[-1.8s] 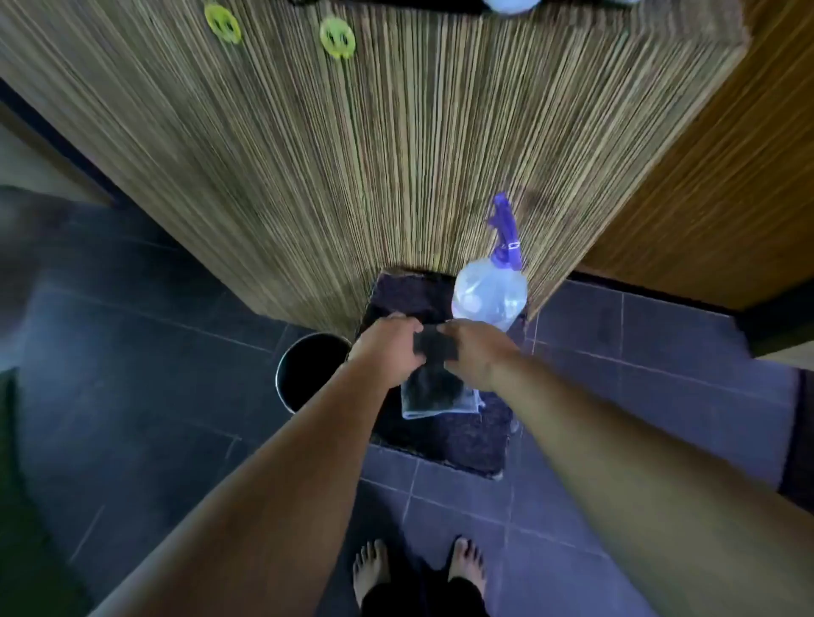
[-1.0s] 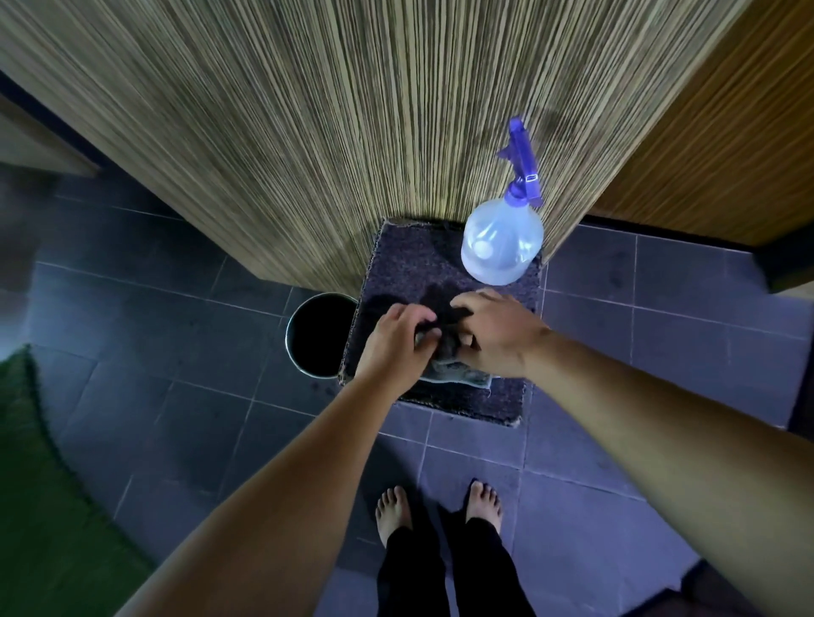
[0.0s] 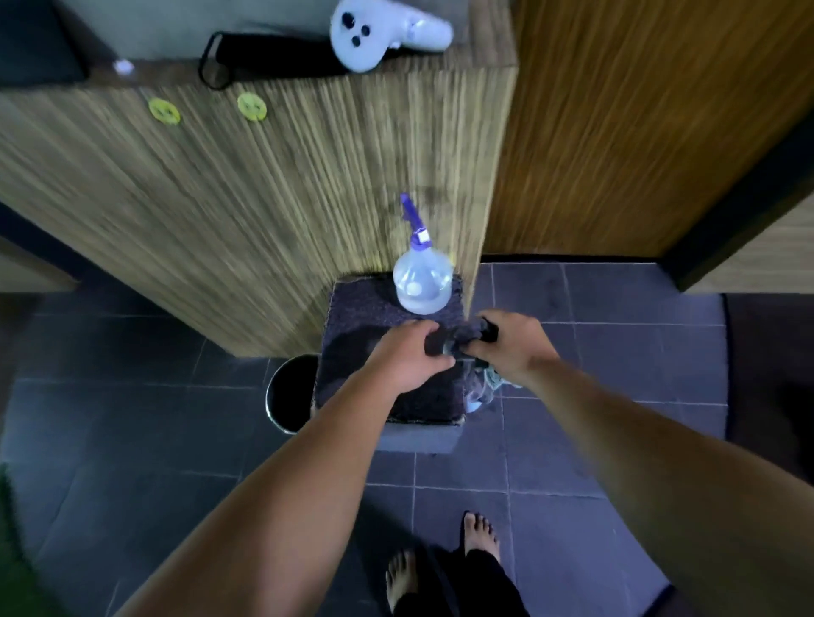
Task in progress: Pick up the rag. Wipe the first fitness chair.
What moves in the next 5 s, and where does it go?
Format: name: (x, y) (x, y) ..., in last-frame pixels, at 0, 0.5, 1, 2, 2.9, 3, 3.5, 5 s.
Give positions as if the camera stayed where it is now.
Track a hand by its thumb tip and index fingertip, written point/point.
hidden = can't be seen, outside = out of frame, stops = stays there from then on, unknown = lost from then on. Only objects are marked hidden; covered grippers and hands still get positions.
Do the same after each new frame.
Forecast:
gray cleaning rag: (471, 347) (749, 465) outside hidden hidden hidden hidden hidden
left hand: (453, 361)/(434, 327) (638, 444)/(641, 377) outside unknown
right hand: (465, 347)/(473, 336) (752, 457)/(784, 465) outside unknown

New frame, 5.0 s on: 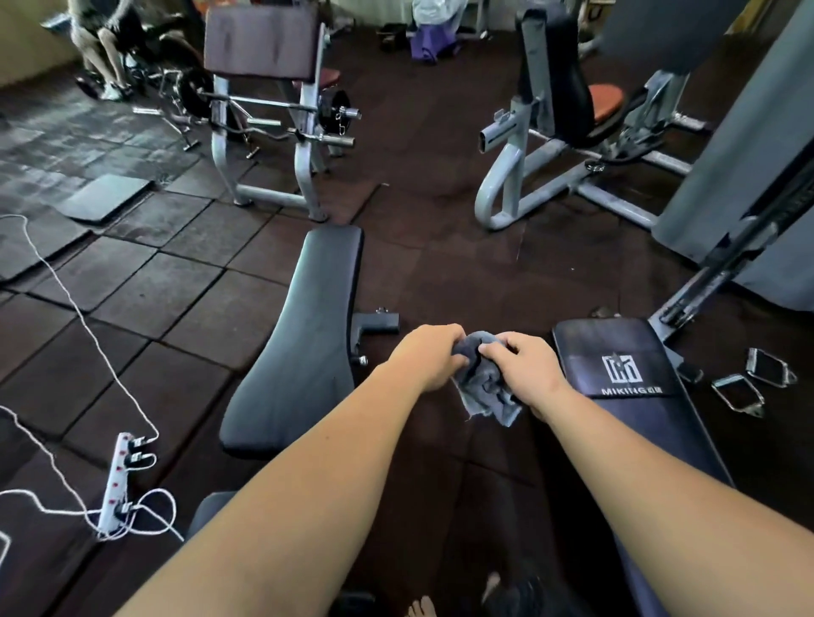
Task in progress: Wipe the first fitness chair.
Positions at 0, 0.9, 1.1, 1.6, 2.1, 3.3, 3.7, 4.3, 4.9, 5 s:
gray cleaning rag: (483, 375) (383, 233) (357, 227) (324, 243) (331, 259) (311, 238) (328, 233) (314, 238) (318, 251) (322, 257)
left hand: (464, 360)/(458, 351) (353, 232)/(344, 225) (326, 242)/(315, 239) (314, 267)/(295, 266) (318, 288)/(298, 288) stops
right hand: (483, 348)/(488, 364) (377, 214)/(369, 220) (352, 211)/(344, 217) (327, 244)/(318, 242) (326, 268)/(315, 264) (309, 251)/(299, 245) (325, 243)/(311, 239) (307, 254)/(297, 246) (315, 265)/(303, 259) (323, 266)/(309, 262)

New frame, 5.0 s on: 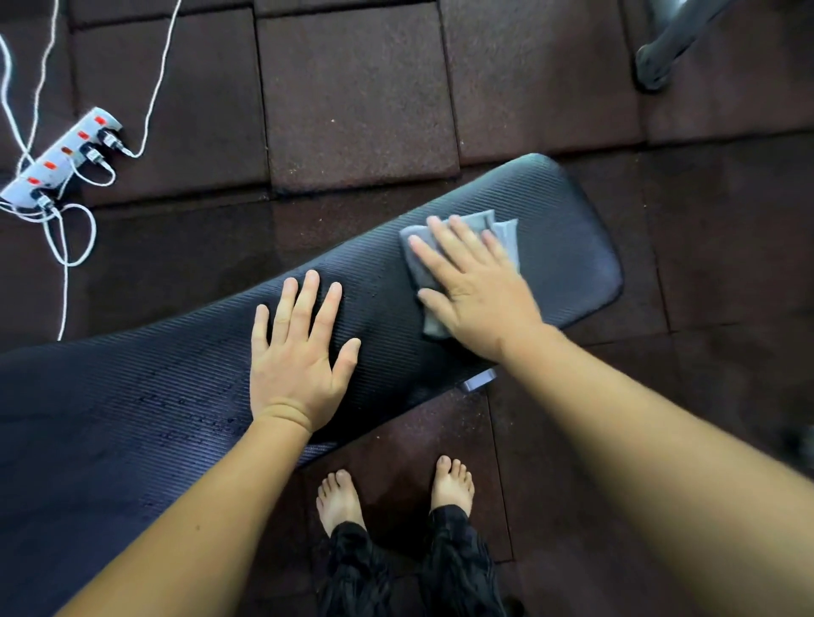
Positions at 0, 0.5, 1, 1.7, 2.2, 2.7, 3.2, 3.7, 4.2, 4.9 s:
gray cleaning rag: (458, 267) (472, 306) (315, 355) (325, 304) (359, 286) (344, 351) (325, 387) (195, 456) (170, 392) (289, 316)
left hand: (348, 338)/(325, 287) (349, 337)/(328, 285) (225, 372)/(197, 321) (199, 389)/(175, 336) (200, 388)/(173, 336) (199, 387)/(173, 335) (199, 388)/(173, 335) (87, 443)/(57, 391) (81, 451)/(50, 399) (84, 448)/(51, 398)
right hand: (429, 294)/(427, 241) (458, 328)/(452, 260) (277, 388)/(276, 328) (298, 313)/(309, 259) (314, 299)/(330, 247) (318, 362)/(332, 308) (291, 403)/(297, 347) (167, 473)/(173, 414) (129, 416)/(142, 358) (246, 319)/(267, 271)

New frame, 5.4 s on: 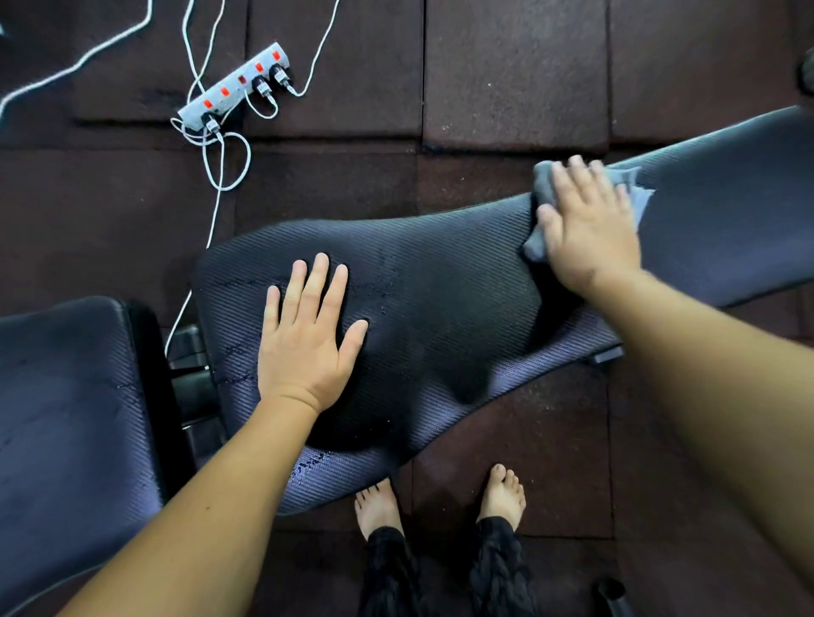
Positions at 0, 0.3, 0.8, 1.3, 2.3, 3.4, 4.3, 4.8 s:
gray cleaning rag: (585, 212) (504, 236) (472, 284) (491, 347) (374, 326) (242, 347) (252, 285) (335, 287)
left hand: (356, 319)/(331, 269) (353, 320)/(329, 270) (354, 319)/(331, 269) (355, 320)/(330, 269) (241, 361)/(216, 306) (148, 374)/(123, 324) (149, 375)/(121, 326) (158, 380)/(150, 338)
right hand: (547, 209)/(563, 172) (473, 244)/(479, 201) (428, 300)/(436, 251) (457, 352)/(468, 301) (332, 350)/(342, 297) (209, 375)/(208, 320) (209, 319)/(213, 263) (286, 299)/(313, 244)

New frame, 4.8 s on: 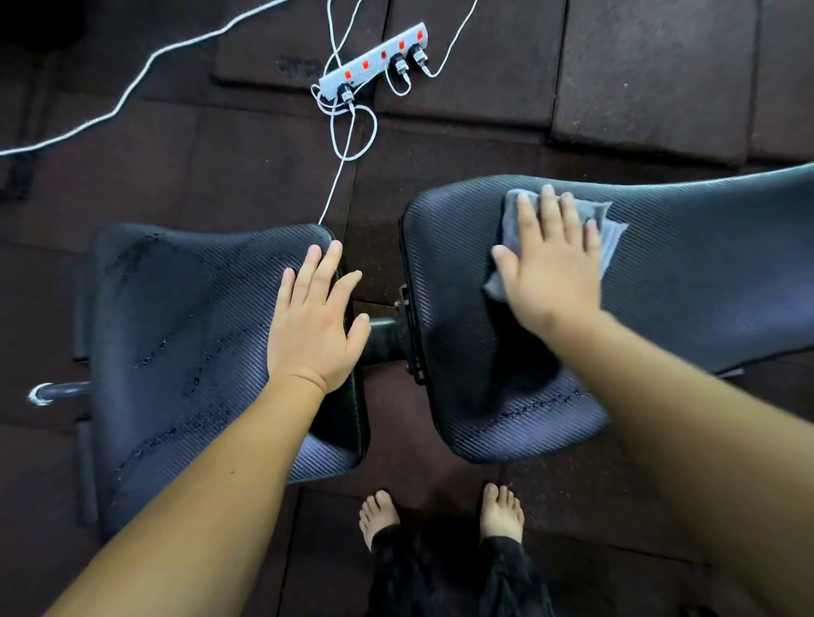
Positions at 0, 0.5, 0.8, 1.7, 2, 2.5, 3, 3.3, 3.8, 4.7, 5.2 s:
gray cleaning rag: (553, 243) (530, 234) (502, 308) (501, 395) (556, 386) (484, 295) (463, 258) (582, 249) (513, 353) (291, 337) (282, 340)
left hand: (359, 312)/(349, 273) (360, 314)/(351, 280) (359, 315)/(352, 281) (360, 315)/(352, 283) (359, 315)/(351, 283) (360, 315)/(351, 281) (360, 315)/(352, 281) (359, 314)/(352, 281) (362, 314)/(346, 259) (200, 369)/(175, 319) (201, 368)/(179, 319)
right hand: (503, 248)/(530, 199) (476, 243)/(497, 194) (471, 337)/(466, 285) (475, 406)/(484, 353) (499, 387)/(529, 337) (439, 329)/(449, 273) (418, 273)/(428, 220) (520, 267)/(548, 219) (484, 353)/(484, 315) (246, 334)/(254, 284) (254, 362)/(259, 305)

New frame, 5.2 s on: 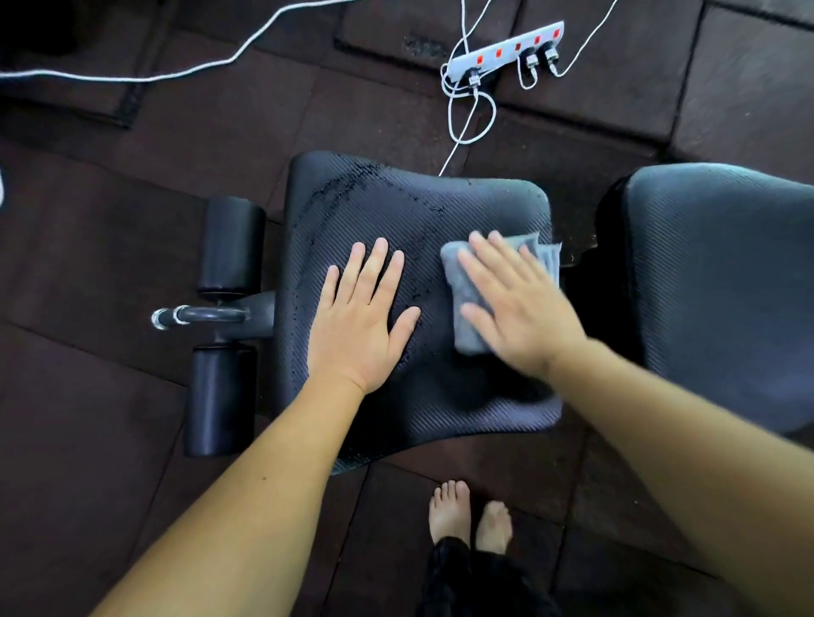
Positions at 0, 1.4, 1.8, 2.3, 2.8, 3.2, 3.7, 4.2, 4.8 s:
gray cleaning rag: (499, 290) (495, 305) (500, 322) (514, 234) (483, 206) (461, 240) (407, 222) (341, 216) (323, 174)
left hand: (408, 306)/(389, 254) (405, 305)/(388, 254) (406, 306)/(390, 255) (407, 305)/(390, 254) (405, 306)/(387, 254) (398, 307)/(384, 256) (305, 284)/(288, 231) (303, 289)/(283, 237) (277, 319)/(271, 267)
right hand: (469, 307)/(472, 253) (459, 331)/(463, 267) (459, 347)/(471, 281) (468, 261)/(488, 206) (446, 213)/(459, 161) (428, 249)/(436, 197) (363, 225)/(375, 175) (310, 239)/(310, 190) (280, 196)/(287, 148)

